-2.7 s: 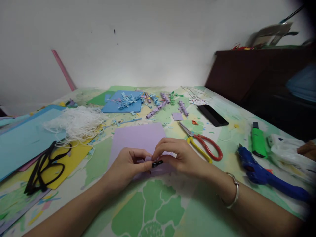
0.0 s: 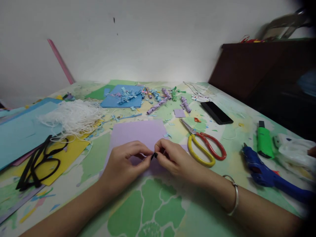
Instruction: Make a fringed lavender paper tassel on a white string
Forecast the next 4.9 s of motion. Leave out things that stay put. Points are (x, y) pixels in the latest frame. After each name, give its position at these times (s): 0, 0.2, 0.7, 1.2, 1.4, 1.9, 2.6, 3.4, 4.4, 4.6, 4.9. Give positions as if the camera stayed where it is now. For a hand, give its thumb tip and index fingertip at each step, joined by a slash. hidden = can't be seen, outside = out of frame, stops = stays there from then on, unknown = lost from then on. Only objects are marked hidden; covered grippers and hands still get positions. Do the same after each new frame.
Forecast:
rolled lavender paper tassel: (152, 155) (151, 154) (149, 154) (151, 153) (152, 153) (151, 156) (151, 159) (152, 159) (147, 150) stops
left hand: (150, 155)/(154, 158) (149, 155)/(155, 157) (150, 155)/(153, 158) (154, 157)/(157, 158) (154, 157)/(156, 159) (152, 157)/(155, 160) (152, 161)/(156, 162) (155, 161)/(157, 162) (154, 154)/(152, 153) stops
right hand: (158, 155)/(158, 157) (157, 154)/(158, 157) (156, 155)/(155, 156) (159, 153)/(156, 155) (159, 154)/(156, 157) (158, 155)/(155, 158) (158, 155)/(152, 159) (158, 157)/(154, 160) (150, 151)/(152, 153) (149, 151)/(151, 155) (149, 148)/(152, 154)

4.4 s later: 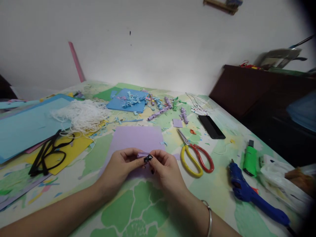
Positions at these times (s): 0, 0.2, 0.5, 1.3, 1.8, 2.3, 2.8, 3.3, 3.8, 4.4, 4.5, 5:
blue hot glue gun: (248, 193) (248, 193) (248, 193) (248, 193) (248, 193) (242, 189) (249, 190) (214, 235) outside stops
rolled lavender paper tassel: (144, 155) (143, 155) (143, 155) (147, 170) (155, 180) (155, 174) (159, 172) (157, 172) stops
short white string: hidden hidden hidden hidden (163, 190) (170, 184) (170, 183) (166, 181) hidden hidden hidden hidden
left hand: (149, 159)/(147, 158) (149, 159)/(148, 158) (150, 158)/(148, 158) (154, 180)/(150, 172) (160, 191)/(156, 191) (158, 185)/(155, 185) (161, 181)/(158, 184) (156, 180)/(153, 181) (155, 182)/(153, 181) (156, 184)/(154, 185) stops
right hand: (146, 157)/(148, 158) (146, 156)/(147, 160) (146, 154)/(148, 159) (154, 171)/(155, 174) (168, 198)/(166, 195) (258, 213)/(239, 186) (253, 203)/(241, 183) outside outside outside stops

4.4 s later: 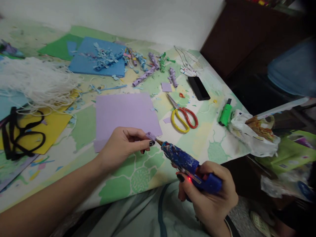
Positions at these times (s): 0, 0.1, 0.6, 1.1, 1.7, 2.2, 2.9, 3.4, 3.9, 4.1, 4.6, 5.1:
blue hot glue gun: (190, 167) (190, 167) (191, 167) (191, 166) (190, 165) (189, 162) (191, 166) (193, 168) (200, 171) (224, 161) (217, 147) (223, 150)
short white string: hidden hidden hidden hidden hidden hidden hidden hidden (160, 141) (162, 143) (162, 144) (161, 151)
right hand: (182, 176)/(194, 172) (182, 176)/(194, 173) (183, 176)/(194, 173) (182, 175)/(194, 171) (182, 174)/(195, 171) (181, 173)/(193, 169) (182, 175)/(193, 172) (183, 178)/(195, 175) (191, 179)/(203, 178) (211, 168)/(220, 167) (217, 152)/(224, 139) (156, 153)/(159, 144)

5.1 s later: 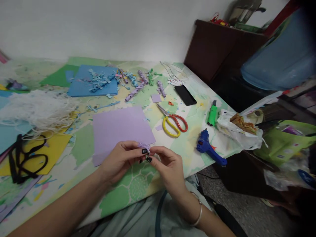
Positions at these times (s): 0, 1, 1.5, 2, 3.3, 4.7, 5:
rolled lavender paper tassel: (143, 146) (146, 150) (147, 151) (146, 153) (144, 158) (144, 159) (144, 161)
left hand: (148, 151)/(146, 152) (152, 154)/(148, 155) (154, 156)/(151, 153) (154, 157)/(151, 155) (151, 161)/(146, 159) (151, 163)/(145, 153) (152, 163)/(146, 155)
right hand: (148, 158)/(149, 150) (152, 157)/(152, 153) (151, 156)/(152, 153) (151, 157)/(152, 155) (151, 162)/(153, 160) (151, 164)/(152, 163) (151, 165)/(152, 165)

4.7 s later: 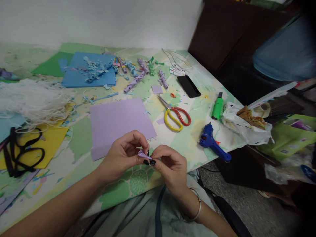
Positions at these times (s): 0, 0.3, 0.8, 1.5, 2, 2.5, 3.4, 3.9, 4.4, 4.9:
rolled lavender paper tassel: (144, 155) (144, 157) (145, 158) (145, 157) (147, 155) (157, 150) (154, 153) (154, 152) (157, 156) (157, 159)
short white string: hidden hidden hidden (141, 164) (149, 161) (156, 158) (154, 163) (154, 162) hidden hidden
left hand: (151, 159)/(145, 149) (152, 159)/(146, 151) (153, 162)/(148, 152) (153, 162)/(150, 150) (154, 159)/(151, 148) (156, 157)/(153, 142) (149, 153)/(153, 150) (146, 155)/(150, 151) (146, 159)/(151, 154) (147, 160)/(152, 156)
right hand: (151, 161)/(152, 160) (152, 161)/(152, 161) (154, 162)/(153, 163) (154, 160)/(153, 163) (161, 158)/(153, 162) (167, 155)/(164, 156) (160, 154)/(159, 157) (160, 156)/(160, 153) (158, 159)/(155, 155) (159, 160)/(154, 159)

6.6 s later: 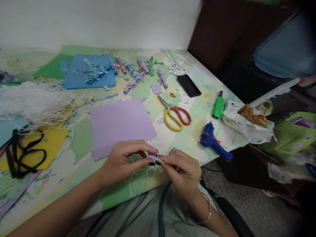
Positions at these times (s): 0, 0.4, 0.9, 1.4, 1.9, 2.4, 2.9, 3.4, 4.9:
rolled lavender paper tassel: (154, 159) (155, 155) (151, 159) (152, 160) (151, 160) (151, 160) (151, 161) (143, 147) (123, 126)
short white string: hidden (161, 167) (156, 158) (156, 164) (157, 170) (158, 173) (157, 172) (155, 150) (146, 136)
left hand: (153, 158)/(158, 155) (149, 152)/(150, 155) (154, 160)/(156, 159) (151, 159)/(156, 160) (152, 160)/(155, 162) (151, 161)/(154, 163) (150, 162)/(154, 164) (147, 147)/(146, 149) (123, 123)/(122, 120)
right hand: (162, 161)/(157, 160) (161, 158)/(160, 159) (162, 162)/(153, 160) (161, 161)/(157, 166) (159, 163)/(155, 167) (158, 163)/(154, 169) (158, 164)/(154, 169) (162, 154)/(163, 159) (223, 145)/(220, 138)

